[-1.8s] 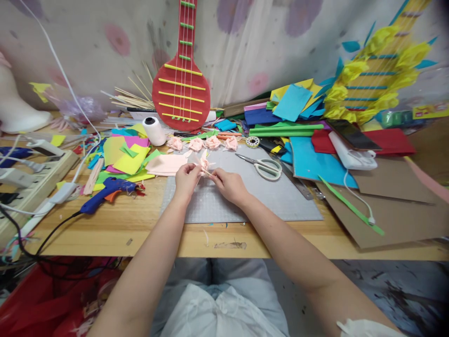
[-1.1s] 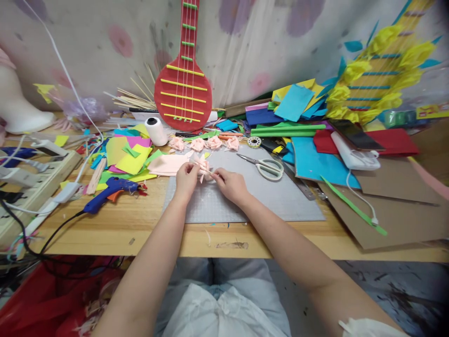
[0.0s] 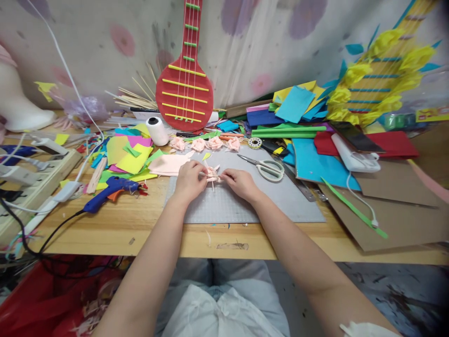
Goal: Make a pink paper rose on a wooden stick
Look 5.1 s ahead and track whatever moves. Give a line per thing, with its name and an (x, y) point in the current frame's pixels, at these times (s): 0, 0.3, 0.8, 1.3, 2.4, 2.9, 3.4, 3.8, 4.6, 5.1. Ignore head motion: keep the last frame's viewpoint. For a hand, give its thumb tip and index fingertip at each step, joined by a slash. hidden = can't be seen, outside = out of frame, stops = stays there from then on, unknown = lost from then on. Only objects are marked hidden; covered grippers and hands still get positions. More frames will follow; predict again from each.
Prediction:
pink paper rose: (212, 175) (213, 175) (213, 175) (215, 171) (211, 170) (210, 169) (209, 168) (205, 165) (196, 159) (205, 164)
thin wooden stick: (219, 178) (220, 178) (220, 179) (224, 178) (220, 178) (220, 179) (220, 178) (217, 173) (236, 158) (230, 162)
left hand: (207, 176)/(208, 173) (210, 175)/(211, 175) (209, 176)/(211, 176) (210, 176)/(210, 170) (208, 170)/(207, 169) (207, 169)/(207, 169) (207, 168)/(205, 169) (202, 167)/(202, 167) (193, 162)/(193, 161) (191, 170)/(190, 158)
right hand: (222, 176)/(221, 180) (221, 176)/(221, 181) (222, 177)/(222, 182) (225, 170)/(224, 178) (219, 172)/(219, 178) (220, 171)/(219, 181) (219, 171)/(218, 180) (219, 173)/(219, 180) (238, 162)/(234, 169) (231, 167)/(233, 173)

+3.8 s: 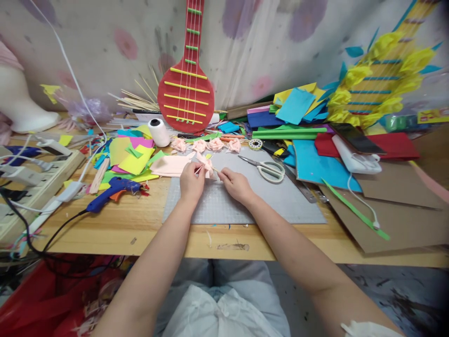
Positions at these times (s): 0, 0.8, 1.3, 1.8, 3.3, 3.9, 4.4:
pink paper rose: (206, 166) (197, 160) (206, 165) (206, 165) (210, 166) (215, 166) (218, 164)
thin wooden stick: (218, 174) (237, 159) (231, 163) (232, 162) (223, 164) (230, 161) (231, 159)
left hand: (203, 168)/(203, 168) (195, 163)/(194, 161) (192, 171)/(191, 159) (201, 178)/(200, 176) (209, 174)/(211, 174) (211, 173)/(220, 172) (212, 170)/(217, 170)
right hand: (219, 174)/(220, 181) (239, 163)/(234, 170) (232, 168)/(234, 174) (231, 169)/(230, 172) (225, 174)/(223, 173) (225, 167)/(222, 169) (227, 166)/(224, 168)

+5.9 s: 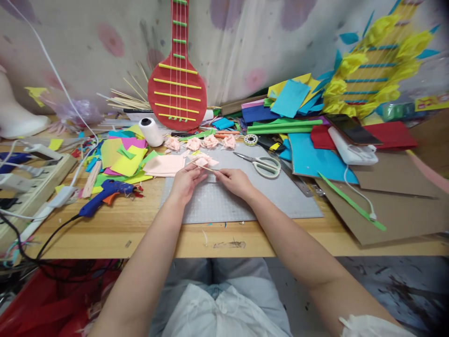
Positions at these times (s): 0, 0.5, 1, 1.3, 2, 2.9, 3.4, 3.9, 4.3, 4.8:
pink paper rose: (204, 162) (204, 161) (202, 162) (197, 161) stops
left hand: (203, 171)/(204, 163) (204, 166)/(205, 165) (200, 162)/(198, 168) (198, 162)/(194, 167) (195, 161)/(192, 164) (196, 163)/(192, 162) (195, 163)/(191, 162) (195, 164)/(192, 163) (192, 163)/(192, 162) (190, 163)/(191, 163)

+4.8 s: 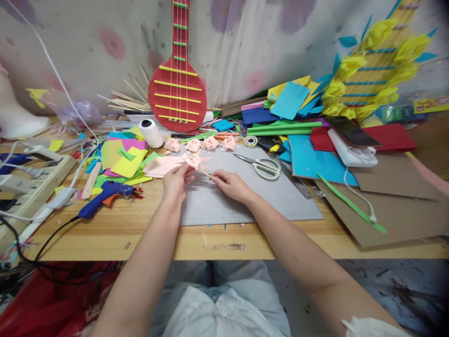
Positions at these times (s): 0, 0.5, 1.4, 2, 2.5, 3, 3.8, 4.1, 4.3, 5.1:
pink paper rose: (194, 161) (196, 164) (199, 164) (199, 161) (192, 159) (212, 170) (218, 162) (217, 165) (215, 166) (212, 166)
thin wooden stick: (206, 173) (207, 173) (206, 177) (208, 175) (207, 178) (223, 169) (226, 163) (221, 166) (212, 166) (212, 165)
left hand: (190, 165)/(191, 164) (195, 166)/(192, 164) (198, 168)/(194, 165) (202, 168)/(197, 164) (194, 166)/(188, 161) (210, 176)/(205, 168) (212, 175)/(208, 164) (213, 173)/(205, 163) stops
right hand: (212, 178)/(211, 183) (212, 177)/(210, 181) (211, 182)/(210, 187) (214, 181)/(213, 185) (216, 188)/(218, 188) (217, 175)/(220, 172) (221, 169)/(228, 175) (220, 173)/(222, 176) (220, 178)/(220, 179) (218, 176)/(218, 175)

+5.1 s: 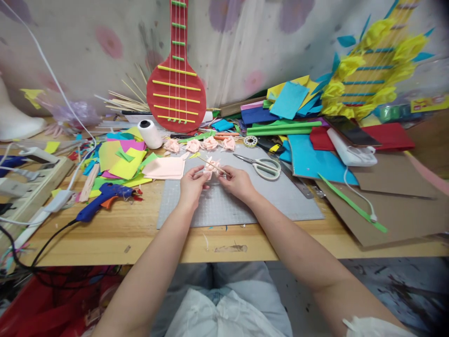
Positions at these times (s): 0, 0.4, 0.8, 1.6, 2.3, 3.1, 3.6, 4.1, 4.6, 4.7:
pink paper rose: (212, 167) (204, 163) (206, 163) (206, 165) (206, 162) (198, 161) stops
thin wooden stick: (212, 166) (211, 173) stops
left hand: (212, 173)/(205, 166) (201, 169)/(195, 160) (205, 174)/(199, 160) (204, 170)/(196, 159) (201, 170)/(194, 160) (195, 166)/(188, 160) (195, 165)/(192, 161) (195, 167)/(189, 164) (196, 166)/(183, 170) (196, 166)/(183, 171)
right hand: (218, 177)/(219, 176) (214, 176)/(215, 182) (217, 175)/(215, 181) (213, 178)/(212, 182) (214, 178)/(218, 183) (212, 180)/(213, 181) stops

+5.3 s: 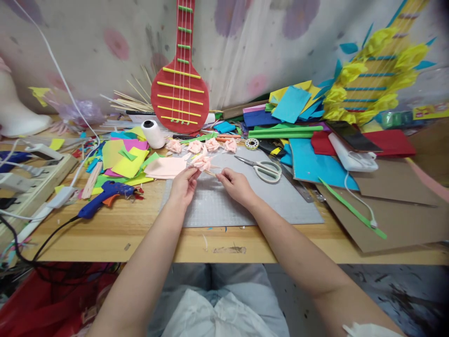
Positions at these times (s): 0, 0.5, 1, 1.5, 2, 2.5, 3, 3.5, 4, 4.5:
pink paper rose: (203, 163) (200, 165) (199, 162) (198, 162) (198, 163) (200, 163) (186, 158) (214, 166) (219, 161) (219, 163)
thin wooden stick: (213, 175) (210, 175) (210, 170) (209, 172) (208, 171) (209, 174) (229, 156) (222, 163) (226, 156) (225, 158)
left hand: (197, 169)/(195, 165) (196, 168)/(184, 172) (196, 166)/(182, 165) (194, 165)/(187, 165) (195, 165)/(184, 164) (194, 162)/(181, 161) (185, 160)/(178, 162) (204, 165)/(197, 166) (210, 168)/(204, 168) (208, 166)/(204, 168)
right hand: (217, 175)/(220, 182) (215, 177)/(217, 182) (215, 173)/(215, 178) (213, 174)/(213, 177) (213, 176)/(213, 178) (213, 178)/(214, 180) (228, 165)/(226, 167) (218, 170)/(220, 176) (222, 166)/(226, 173) (221, 168)/(226, 175)

